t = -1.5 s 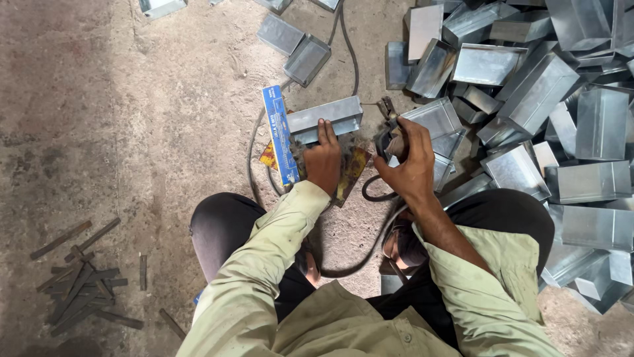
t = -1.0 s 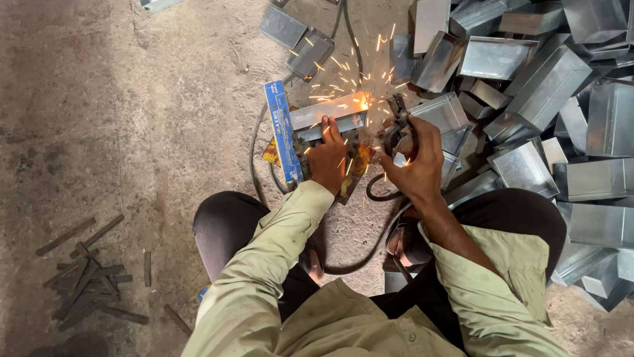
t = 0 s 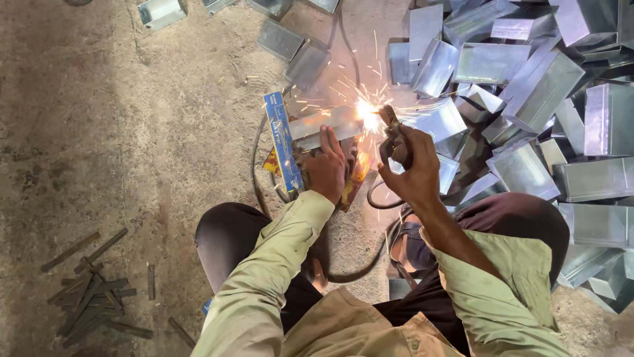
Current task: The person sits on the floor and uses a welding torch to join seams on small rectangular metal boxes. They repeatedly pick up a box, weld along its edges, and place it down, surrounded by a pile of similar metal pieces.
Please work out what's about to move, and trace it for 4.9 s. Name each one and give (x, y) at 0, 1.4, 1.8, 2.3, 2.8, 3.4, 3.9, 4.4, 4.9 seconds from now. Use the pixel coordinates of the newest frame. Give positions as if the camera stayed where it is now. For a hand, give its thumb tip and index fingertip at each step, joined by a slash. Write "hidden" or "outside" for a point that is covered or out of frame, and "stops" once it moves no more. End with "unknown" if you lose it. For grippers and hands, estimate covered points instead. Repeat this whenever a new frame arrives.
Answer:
welding electrode holder: (394, 137) (327, 167) (327, 170) (400, 138) (494, 131) (535, 121) (537, 109) (483, 116) (405, 128)
small rectangular metal box: (325, 128) (334, 132) (336, 132) (340, 135) (330, 119) outside hidden hidden hidden
small rectangular metal box: (436, 121) (436, 121) (436, 121) (436, 121) (436, 121) (436, 121) (437, 103) (385, 112) (327, 122)
left hand: (328, 157)/(325, 128) (361, 169)/(357, 153) (363, 170)/(359, 154) (349, 155)/(343, 139) (331, 122)/(332, 117) outside (400, 142)/(404, 133) (326, 127)/(335, 112) (316, 134)/(306, 111)
right hand: (382, 161)/(402, 126) (325, 190)/(332, 155) (325, 192)/(330, 159) (382, 154)/(415, 124) (497, 130)/(517, 122) (543, 123)/(543, 115) (562, 104)/(550, 102) (498, 109)/(493, 105) (384, 146)/(417, 113)

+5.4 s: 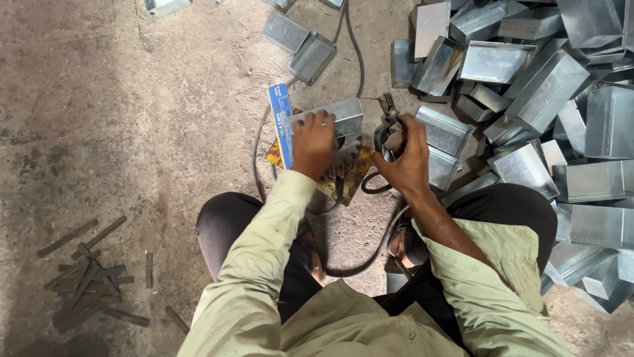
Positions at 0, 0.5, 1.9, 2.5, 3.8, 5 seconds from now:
welding electrode holder: (389, 129) (391, 127) (352, 147) (336, 154) (418, 113) (410, 125)
small rectangular metal box: (329, 120) (328, 122) (334, 127) (329, 135) (318, 141) (339, 106)
left hand: (328, 138)/(331, 116) (352, 167)/(352, 139) (371, 172)/(369, 158) (361, 174)/(356, 167) (365, 145)/(363, 130) (320, 113)/(320, 106)
right hand: (376, 150)/(400, 114) (376, 147)/(401, 113) (347, 171)/(358, 132) (333, 176)/(338, 138) (390, 136)/(429, 105) (386, 142)/(421, 109)

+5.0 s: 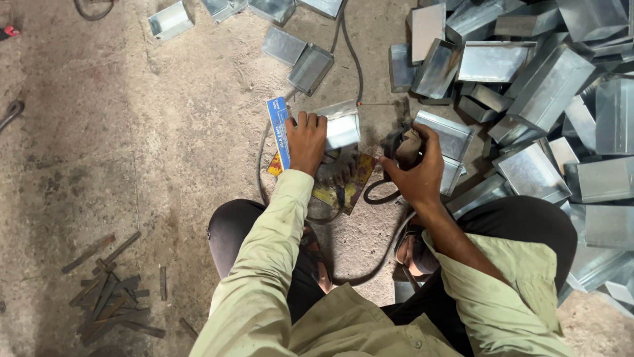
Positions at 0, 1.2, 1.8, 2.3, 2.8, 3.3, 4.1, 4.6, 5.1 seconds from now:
welding electrode holder: (405, 142) (394, 141) (403, 134) (344, 158) (333, 162) (335, 161) (458, 126) (484, 134) (505, 114)
small rectangular metal box: (332, 127) (325, 124) (324, 122) (350, 126) (347, 131) (347, 130) (321, 121) (306, 7) hidden
small rectangular metal box: (446, 176) (446, 176) (446, 176) (446, 176) (446, 176) (446, 176) (446, 176) (446, 176) (413, 153)
left hand: (319, 130)/(319, 123) (334, 154)/(331, 149) (336, 148)/(334, 148) (355, 161)/(369, 156) (349, 164)/(360, 153) (361, 172)/(369, 156) (346, 122)/(342, 134) (305, 14)/(309, 20) (400, 181)/(400, 176)
right hand: (381, 159)/(415, 126) (377, 162)/(402, 128) (382, 154)/(408, 124) (340, 182)/(347, 143) (329, 184)/(335, 151) (334, 183)/(342, 147) (435, 138)/(477, 115) (477, 131)/(508, 118) (510, 111)/(515, 102)

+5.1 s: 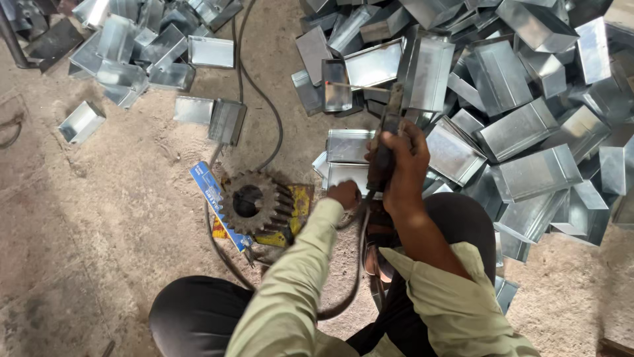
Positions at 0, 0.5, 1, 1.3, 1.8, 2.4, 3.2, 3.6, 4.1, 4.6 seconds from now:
welding electrode holder: (387, 139) (375, 147) (356, 152) (380, 138) (336, 180) (303, 183) (305, 178) (313, 176) (266, 209) (258, 216)
small rectangular metal box: (349, 179) (347, 205) (323, 225) (283, 244) (237, 216) (224, 210) (217, 212) (231, 208) (246, 204) (245, 211)
left hand: (358, 201)/(356, 195) (354, 208)/(354, 186) (307, 197)/(310, 192) (291, 210)/(275, 200) (258, 195)/(261, 173) (283, 208)/(275, 194) (291, 207)/(277, 202) (296, 208)/(288, 205) (316, 216)/(312, 212) (313, 217)/(311, 209)
right hand: (387, 137)/(394, 123) (381, 137)/(378, 128) (366, 141)/(355, 135) (397, 118)/(373, 115) (334, 171)/(338, 168) (299, 204)/(303, 165) (304, 201)/(301, 171) (304, 188)/(314, 172) (272, 230)/(264, 196) (266, 237)/(254, 205)

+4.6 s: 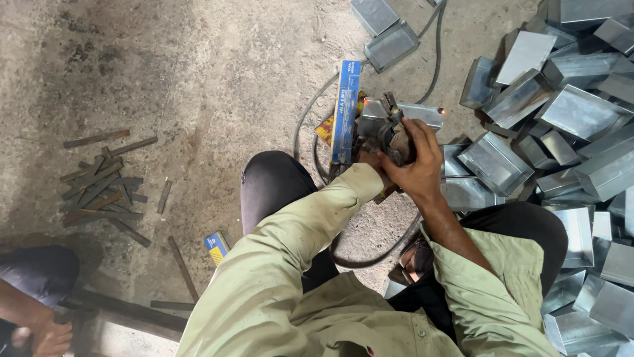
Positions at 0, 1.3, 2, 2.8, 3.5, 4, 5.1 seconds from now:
welding electrode holder: (395, 132) (483, 123) (494, 127) (453, 129) (455, 127) (453, 129) (408, 111)
small rectangular metal box: (401, 117) (392, 120) (385, 109) (377, 95) (382, 93) (380, 92) (397, 100)
left hand: (402, 172)/(402, 164) (409, 134)/(417, 118) (387, 105)/(384, 78) (369, 122)/(378, 93) (375, 130)/(376, 120) (373, 127)/(375, 119) (381, 126)/(402, 116)
right hand: (381, 154)/(405, 119) (454, 135)/(503, 114) (467, 136)/(513, 120) (427, 144)/(466, 120) (431, 145)/(470, 122) (430, 144)/(466, 119) (384, 134)/(422, 101)

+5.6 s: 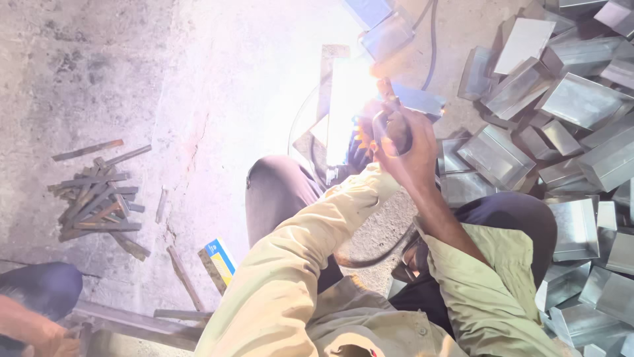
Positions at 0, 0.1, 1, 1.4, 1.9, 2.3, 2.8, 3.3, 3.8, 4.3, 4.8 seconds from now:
welding electrode holder: (393, 121) (391, 122) (468, 106) (527, 118) (565, 138) (611, 151) (603, 140) (568, 137) (442, 126) (412, 116) (411, 105)
small rectangular metal box: (406, 103) (403, 107) (399, 103) (386, 86) (372, 82) outside hidden hidden hidden hidden hidden
small rectangular metal box: (498, 158) (498, 158) (498, 158) (498, 158) (498, 158) (498, 158) (496, 127) (513, 81) (380, 97) (352, 80) (345, 69)
left hand: (383, 132)/(398, 122) (384, 133)/(398, 123) (404, 142)/(404, 117) (401, 93)/(387, 98) (376, 77)/(372, 86) outside (447, 152)/(449, 151) (421, 112)/(440, 75) (352, 109)/(368, 82) (360, 128)/(360, 121) (357, 144)/(356, 138)
right hand: (377, 143)/(400, 108) (377, 143)/(400, 110) (438, 125)/(488, 100) (510, 122)/(541, 119) (549, 140)/(581, 140) (604, 153)/(626, 158) (603, 141)/(615, 141) (569, 135)/(587, 135) (414, 136)/(459, 114) (391, 138)/(422, 106) (392, 125)/(419, 91)

